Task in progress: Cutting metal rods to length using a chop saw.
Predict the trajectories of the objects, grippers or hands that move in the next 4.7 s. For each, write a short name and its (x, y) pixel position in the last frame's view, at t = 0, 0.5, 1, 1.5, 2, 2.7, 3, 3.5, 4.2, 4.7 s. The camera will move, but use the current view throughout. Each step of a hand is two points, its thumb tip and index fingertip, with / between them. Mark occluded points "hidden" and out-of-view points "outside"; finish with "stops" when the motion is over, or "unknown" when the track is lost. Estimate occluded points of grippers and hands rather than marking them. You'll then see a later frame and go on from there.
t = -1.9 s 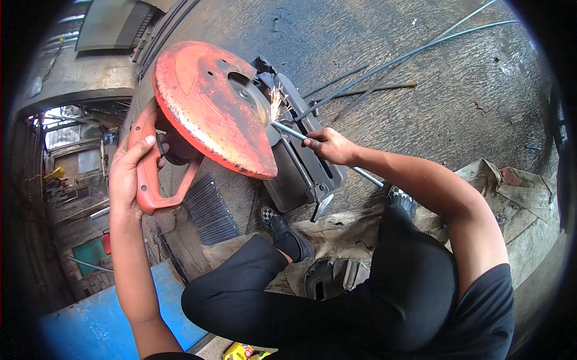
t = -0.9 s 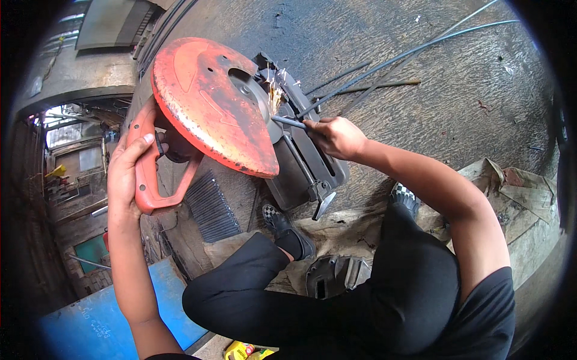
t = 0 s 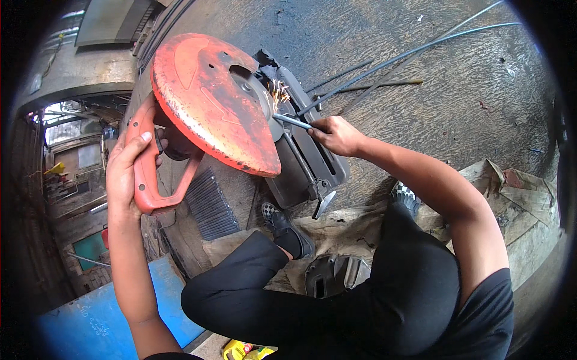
short steel rod: (334, 136) (337, 130) (337, 139) (336, 137) (343, 122) (334, 138) (338, 132) (351, 112) (335, 74) (337, 79)
right hand: (312, 133)/(315, 134) (317, 128)/(312, 121) (313, 122)/(313, 143) (309, 128)/(315, 136) (318, 123)/(322, 123) (309, 127)/(317, 138) (312, 127)/(312, 125) (328, 120)/(312, 111) (317, 95)/(301, 95) (319, 97)/(304, 96)

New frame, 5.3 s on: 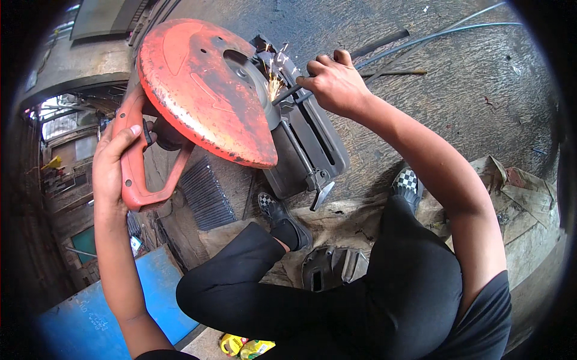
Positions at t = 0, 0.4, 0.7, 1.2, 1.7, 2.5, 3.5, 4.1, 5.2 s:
short steel rod: (338, 63) (340, 105) (340, 112) (369, 84) (338, 116) (327, 138) stops
right hand: (319, 84)/(304, 84) (321, 99)/(323, 105) (326, 108)/(327, 114) (354, 83)/(352, 73) (327, 119)/(333, 118) (312, 127)/(309, 144) (308, 133)/(311, 137) (308, 128)/(314, 132) (318, 125)/(314, 142)

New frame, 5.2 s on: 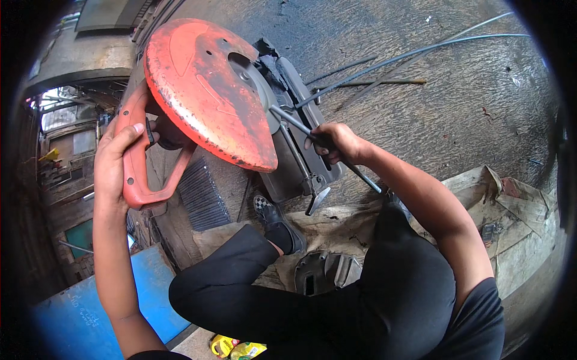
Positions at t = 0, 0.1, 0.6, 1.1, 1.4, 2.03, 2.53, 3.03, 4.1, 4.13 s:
short steel rod: (327, 146) (327, 148) (327, 145) (336, 135) (330, 138) (328, 149) (328, 146) stops
right hand: (317, 130)/(312, 147) (314, 132)/(309, 150) (309, 135)/(309, 144) (319, 121)/(324, 133) (313, 125)/(312, 138) (311, 141)/(314, 144) (310, 139)/(317, 143) (311, 139)/(315, 137) (313, 136)/(311, 144) (313, 136)/(311, 144)

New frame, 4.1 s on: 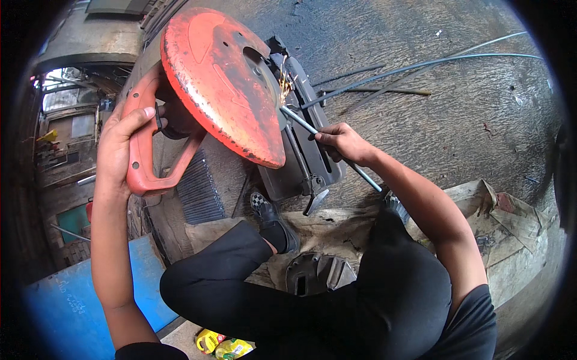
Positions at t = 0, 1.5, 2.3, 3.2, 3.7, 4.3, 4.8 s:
short steel rod: (332, 147) (331, 148) (353, 87) (347, 81) (347, 75) (347, 78) (390, 110)
orange chop saw head: (209, 91) (209, 91) (209, 91) (208, 90) (209, 90) (209, 90) (224, 84)
left hand: (149, 106)/(153, 90) (149, 108)/(154, 91) (149, 107)/(153, 91) (149, 111)/(154, 97) (148, 108)/(153, 92) (147, 105)/(153, 90) (163, 93)/(158, 86)
right hand: (317, 137)/(315, 145) (321, 136)/(313, 146) (338, 96)/(325, 89) (337, 90)/(329, 90) (332, 87)/(323, 83) (335, 90)/(325, 87) (387, 110)/(386, 115)

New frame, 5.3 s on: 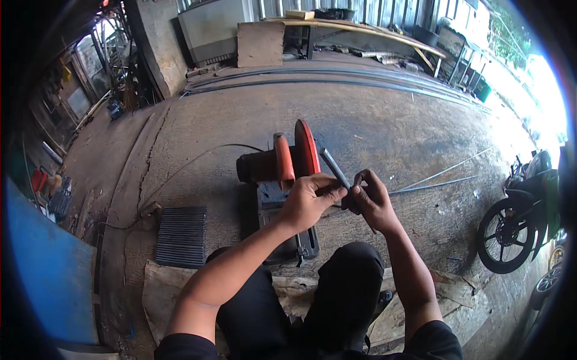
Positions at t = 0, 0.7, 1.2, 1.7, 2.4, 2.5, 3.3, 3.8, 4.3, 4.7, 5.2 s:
short steel rod: (347, 186) (289, 154) (277, 159) (170, 205) (177, 250) (176, 249) hidden hidden hidden hidden hidden
left hand: (346, 194)/(348, 188) (256, 143)/(261, 144) (244, 145)/(247, 145) (162, 197)/(167, 198) (180, 245)/(177, 248) (181, 245)/(177, 247) (180, 247)/(183, 243) (180, 247)/(183, 243) (181, 247)/(183, 243) (186, 248)/(189, 244) (186, 249)/(188, 244)
right hand: (356, 186)/(355, 186) (306, 175)/(298, 173) (310, 170)/(302, 170) (188, 210)/(188, 209) (215, 245)/(215, 242) (214, 244)/(214, 242) (219, 251)/(218, 247) stops

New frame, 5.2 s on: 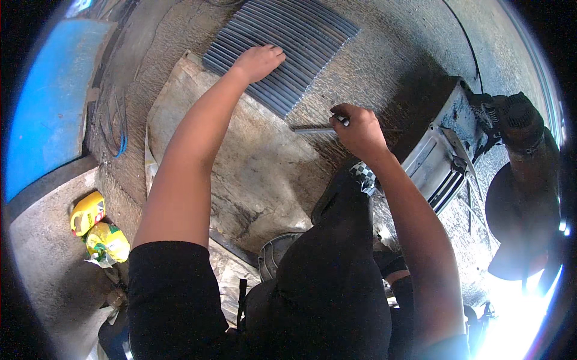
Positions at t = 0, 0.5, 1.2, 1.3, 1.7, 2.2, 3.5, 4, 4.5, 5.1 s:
metal vise crank handle: hidden hidden hidden hidden (431, 267) (444, 332) (433, 306) (439, 326) (441, 326) (435, 308)
left hand: (270, 62)/(280, 56) (267, 62)/(278, 56) (277, 70)/(278, 68) (276, 74)/(278, 70) unknown
right hand: (335, 120)/(335, 112) (339, 122)/(338, 113) (367, 124)/(369, 118) (373, 129)/(375, 123) (411, 212)/(409, 211) (348, 222)/(352, 218) (394, 210)/(398, 215) (350, 200)/(346, 199) (413, 221)/(409, 219) (403, 210)/(400, 213)

